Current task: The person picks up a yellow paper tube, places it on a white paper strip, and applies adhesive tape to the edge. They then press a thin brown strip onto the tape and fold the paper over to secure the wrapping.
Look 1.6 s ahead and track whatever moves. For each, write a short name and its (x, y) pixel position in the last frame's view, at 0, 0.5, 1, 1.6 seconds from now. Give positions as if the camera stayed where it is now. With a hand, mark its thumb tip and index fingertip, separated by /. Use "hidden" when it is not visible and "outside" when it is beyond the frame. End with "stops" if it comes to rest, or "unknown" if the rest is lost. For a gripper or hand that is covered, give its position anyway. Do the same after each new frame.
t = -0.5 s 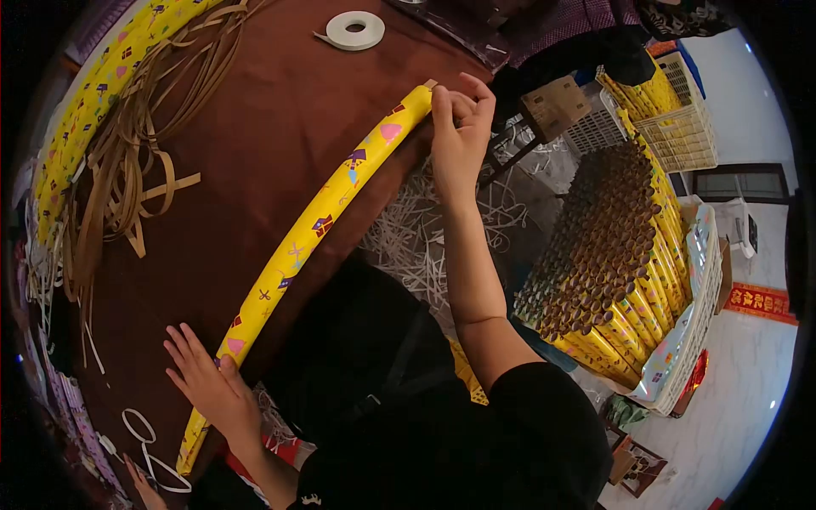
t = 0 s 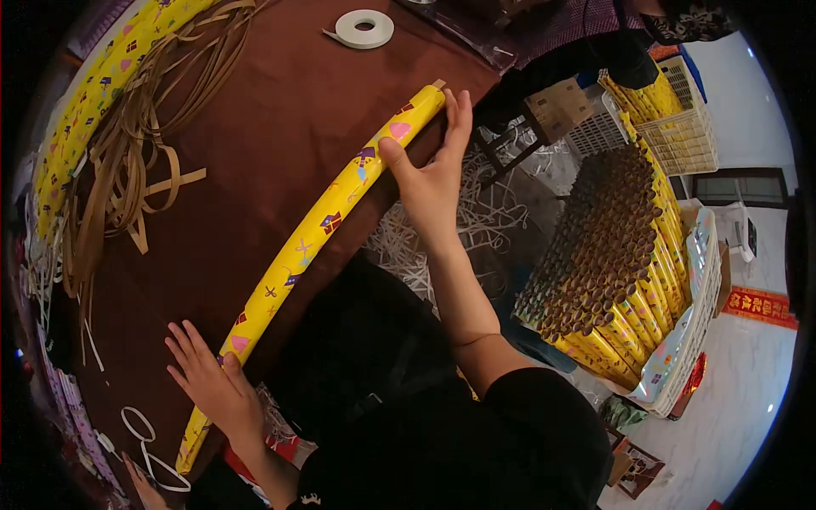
right hand: (375, 145)/(463, 94) (374, 143)/(464, 97) (387, 117)/(483, 84) (387, 182)/(394, 146)

